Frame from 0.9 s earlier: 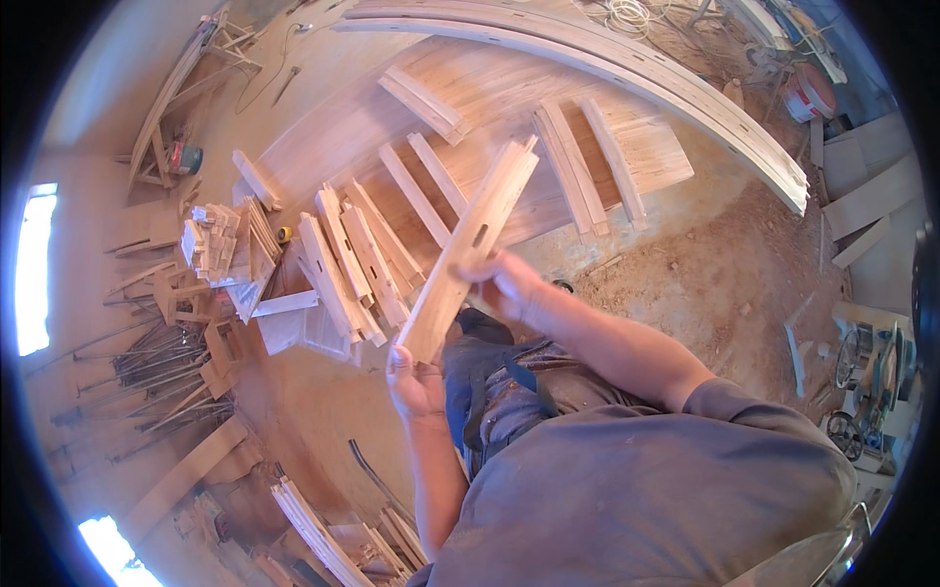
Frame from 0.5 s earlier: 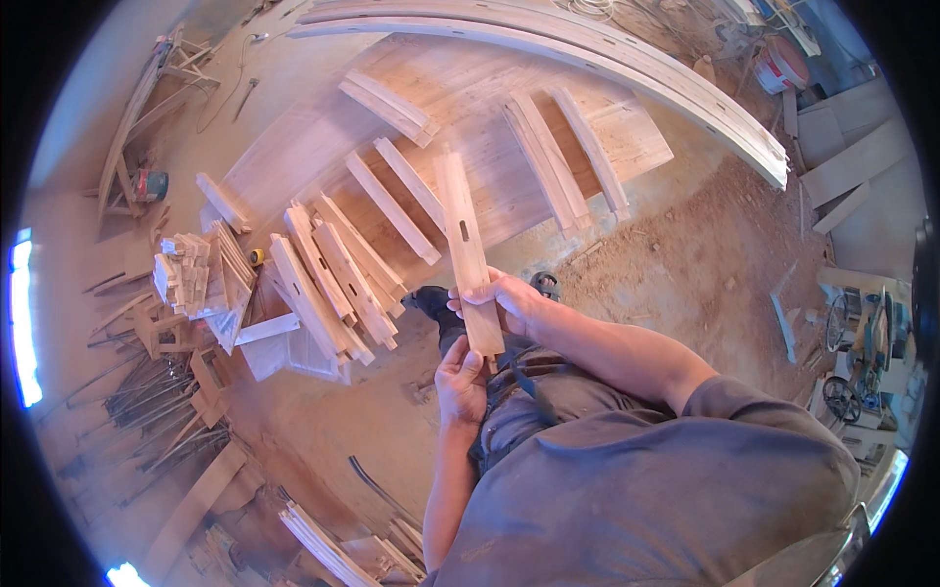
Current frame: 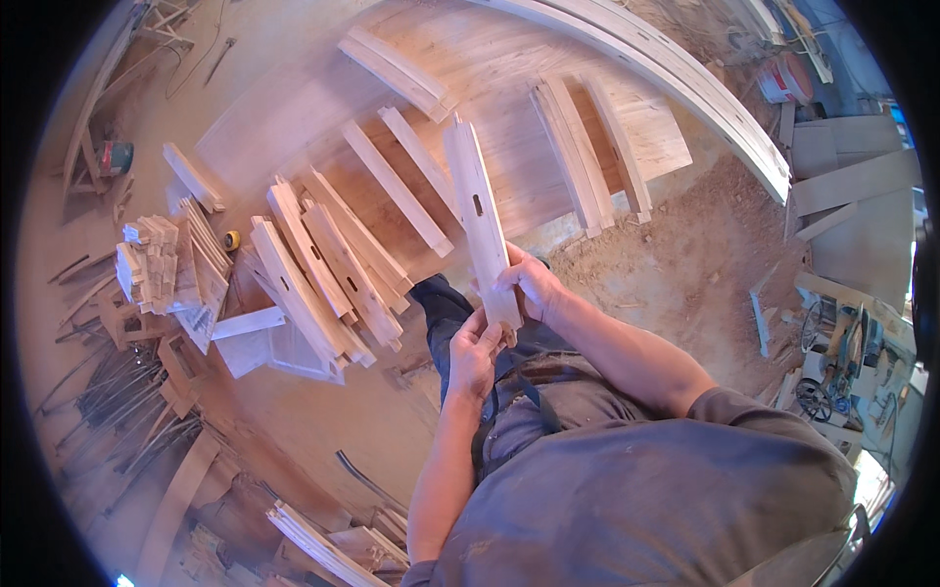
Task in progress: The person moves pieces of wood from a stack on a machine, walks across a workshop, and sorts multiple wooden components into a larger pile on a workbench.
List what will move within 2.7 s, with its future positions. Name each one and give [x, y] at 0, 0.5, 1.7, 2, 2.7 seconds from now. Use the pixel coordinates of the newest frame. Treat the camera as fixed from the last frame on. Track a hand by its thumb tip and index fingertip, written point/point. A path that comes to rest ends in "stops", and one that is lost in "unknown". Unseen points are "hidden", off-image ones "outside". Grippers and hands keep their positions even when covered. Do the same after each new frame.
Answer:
wooden rail with mortise slot: [483, 227] [462, 205] [461, 158] [450, 157] [448, 164]
wooden rail with mortise slot: [351, 274] [351, 274] [351, 274] [346, 268] [370, 276]
left hand: [497, 323]/[498, 304] [488, 309]/[474, 287] [424, 308]/[407, 306] [383, 316]/[359, 318] [403, 324]/[402, 306]
right hand: [503, 287]/[478, 247] [493, 267]/[455, 231] [484, 194]/[495, 176] [475, 191]/[483, 176] [413, 286]/[413, 292]

